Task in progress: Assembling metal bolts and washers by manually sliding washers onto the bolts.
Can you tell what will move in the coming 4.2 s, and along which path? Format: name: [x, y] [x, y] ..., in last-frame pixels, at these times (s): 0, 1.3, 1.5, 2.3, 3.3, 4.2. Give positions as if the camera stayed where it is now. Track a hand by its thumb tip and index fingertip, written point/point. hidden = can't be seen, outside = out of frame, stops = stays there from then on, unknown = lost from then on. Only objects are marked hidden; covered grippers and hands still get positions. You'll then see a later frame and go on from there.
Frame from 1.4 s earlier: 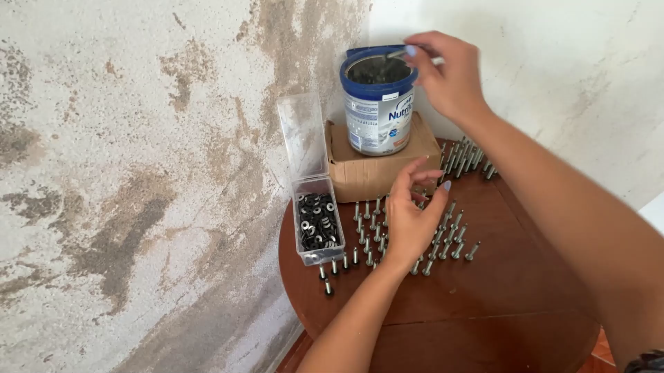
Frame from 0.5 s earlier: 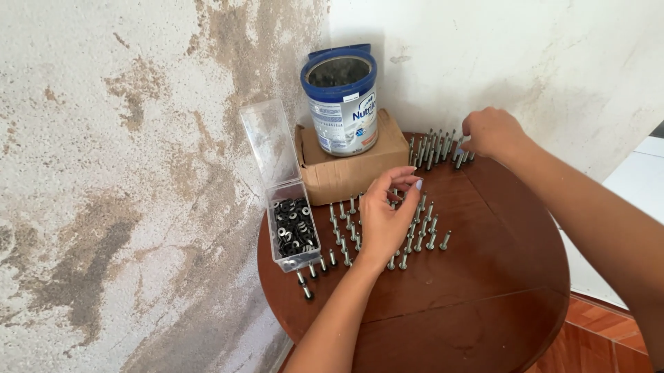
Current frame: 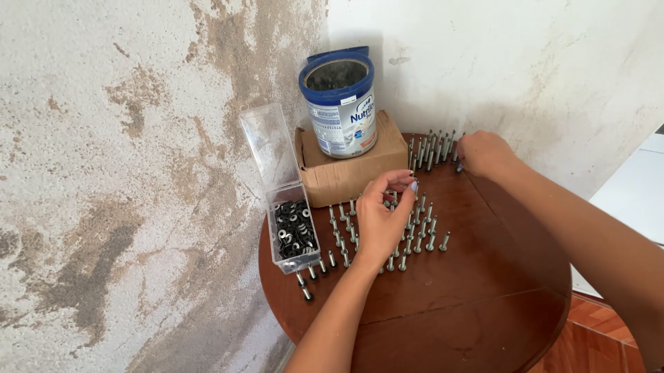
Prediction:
silver bolt with washer: [460, 165] [405, 181] [409, 183] [427, 199] [429, 199] [398, 177]
left hand: [413, 186]/[410, 174] [420, 185]/[415, 167] [424, 187]/[419, 171] [434, 201]/[441, 189] [435, 199]/[440, 188] [399, 171]/[400, 168]
right hand: [466, 163]/[463, 159] [408, 189]/[407, 184] [412, 187]/[409, 187] [425, 182]/[426, 184] [416, 186]/[420, 187] [411, 185]/[412, 181]

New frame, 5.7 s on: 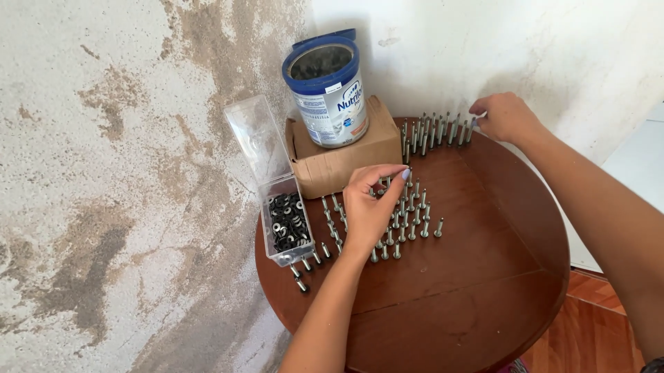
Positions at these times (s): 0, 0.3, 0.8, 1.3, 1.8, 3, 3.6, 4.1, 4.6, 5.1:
silver bolt with washer: [471, 128] [473, 129] [392, 120] [372, 169] [390, 176] [403, 185] [389, 175] [379, 174] [387, 177] [367, 176]
left hand: [405, 174]/[407, 168] [403, 173]/[405, 166] [397, 166]/[395, 151] [377, 159]/[376, 149] [401, 176]/[394, 162] [415, 182]/[409, 164] [404, 175]/[395, 159] [396, 169]/[389, 158] [404, 173]/[396, 162] [385, 165]/[379, 155]
right hand: [481, 121]/[475, 113] [479, 122]/[475, 119] [427, 115]/[424, 103] [389, 174]/[381, 164] [388, 178]/[386, 174] [402, 169]/[410, 177] [398, 170]/[400, 174] [393, 172]/[390, 175] [395, 171]/[402, 176] [383, 180]/[379, 181]

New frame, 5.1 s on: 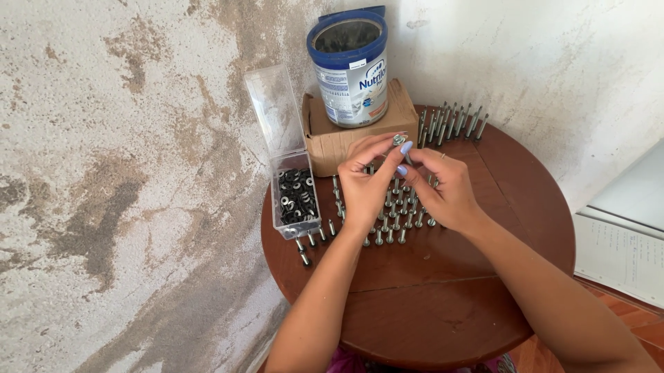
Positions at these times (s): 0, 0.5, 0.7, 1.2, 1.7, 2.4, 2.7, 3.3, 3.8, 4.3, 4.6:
silver bolt with washer: [403, 148] [401, 146] [402, 147] [403, 148] [393, 148] [368, 32] hidden hidden hidden hidden hidden
silver bolt with washer: [482, 126] [482, 126] [482, 126] [482, 126] [482, 126] [482, 126] [482, 126] [482, 126] [481, 131] [443, 109] [389, 131]
left hand: [406, 149]/[401, 139] [410, 149]/[404, 139] [411, 150]/[405, 140] [411, 152]/[406, 141] [392, 141]/[385, 135] [393, 142]/[397, 135] [393, 142]/[396, 136] [399, 145]/[402, 138] [405, 148]/[408, 143] [410, 149]/[413, 145] [397, 141]/[400, 134]
right hand: [402, 165]/[397, 165] [401, 170]/[392, 170] [397, 173]/[393, 173] [392, 176]/[397, 172] [400, 166]/[399, 161] [385, 25]/[381, 19] [369, 33]/[361, 26] [484, 110]/[483, 101] [490, 126]/[486, 122] [456, 104]/[452, 102] [410, 134]/[408, 128]

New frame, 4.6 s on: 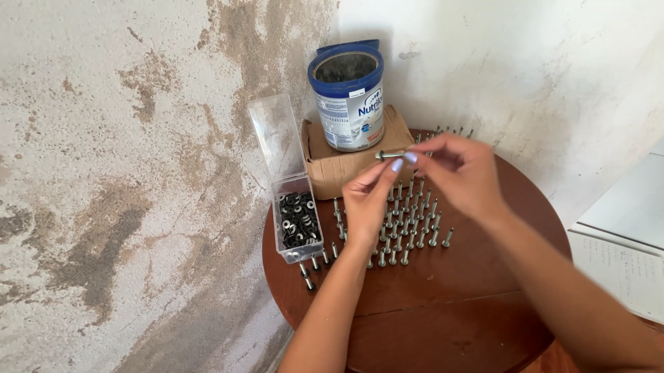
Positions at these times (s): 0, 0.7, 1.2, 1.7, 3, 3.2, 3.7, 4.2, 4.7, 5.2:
silver bolt with washer: [392, 154] [405, 167] [413, 168] [420, 176] [427, 185] [428, 184] [426, 184] [428, 186] [430, 186] [407, 173]
left hand: [399, 163]/[400, 157] [409, 172]/[405, 162] [415, 175]/[412, 165] [422, 180]/[419, 170] [430, 188]/[430, 175] [430, 186]/[430, 173] [429, 187]/[429, 174] [431, 189]/[432, 177] [432, 189]/[433, 176] [418, 180]/[414, 168]
right hand: [411, 157]/[409, 151] [399, 190]/[397, 183] [396, 190]/[402, 184] [403, 184]/[407, 177] [415, 182]/[427, 190] [418, 181]/[422, 187] [418, 179]/[416, 183] [415, 180]/[425, 190] [413, 181]/[426, 187] [405, 186]/[399, 187]

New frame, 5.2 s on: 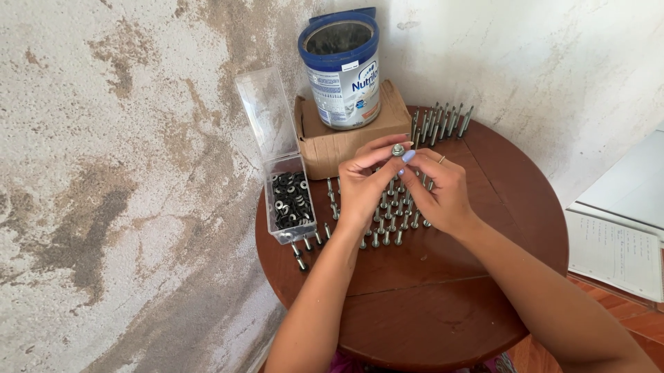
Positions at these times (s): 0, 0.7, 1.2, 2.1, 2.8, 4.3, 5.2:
silver bolt with washer: [398, 152] [400, 154] [397, 151] [356, 39] hidden hidden hidden
silver bolt with washer: hidden hidden hidden hidden hidden [405, 149] [419, 168]
left hand: [413, 159]/[409, 146] [416, 160]/[412, 147] [413, 155]/[409, 142] [425, 170]/[422, 148] [428, 171]/[425, 152] [419, 157]/[414, 144] [434, 176]/[430, 158]
right hand: [400, 166]/[393, 166] [396, 166]/[406, 169] [394, 169]/[402, 166] [360, 35]/[356, 27] [469, 115]/[463, 103] [404, 168]/[405, 157] [412, 164]/[416, 163]

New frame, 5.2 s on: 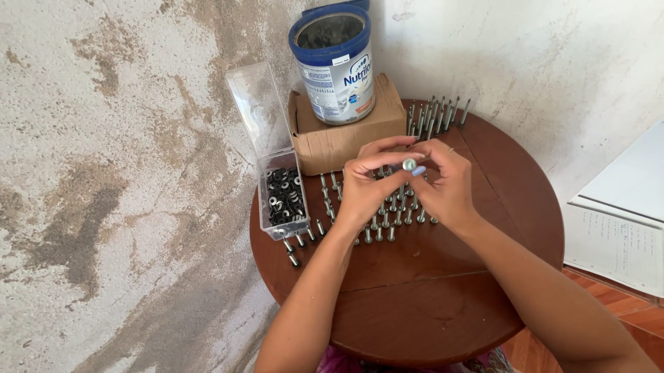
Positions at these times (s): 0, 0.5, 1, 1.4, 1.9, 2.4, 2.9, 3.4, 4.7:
silver bolt with washer: [409, 165] [414, 174] [403, 162] [398, 158] [392, 148] [390, 149] [393, 153] [417, 180] hidden
left hand: [423, 173]/[418, 156] [425, 178]/[422, 164] [416, 168]/[413, 153] [412, 168]/[410, 148] [407, 155]/[402, 140] [401, 151]/[399, 138] [403, 155]/[399, 140] [426, 190]/[423, 171] [399, 149]/[382, 124]
right hand: [402, 161]/[407, 160] [407, 159]/[413, 164] [400, 164]/[404, 164] [393, 163]/[406, 166] [390, 169]/[398, 163] [392, 167]/[389, 165] [388, 173]/[400, 166] [397, 168]/[408, 158] [356, 59]/[351, 51]

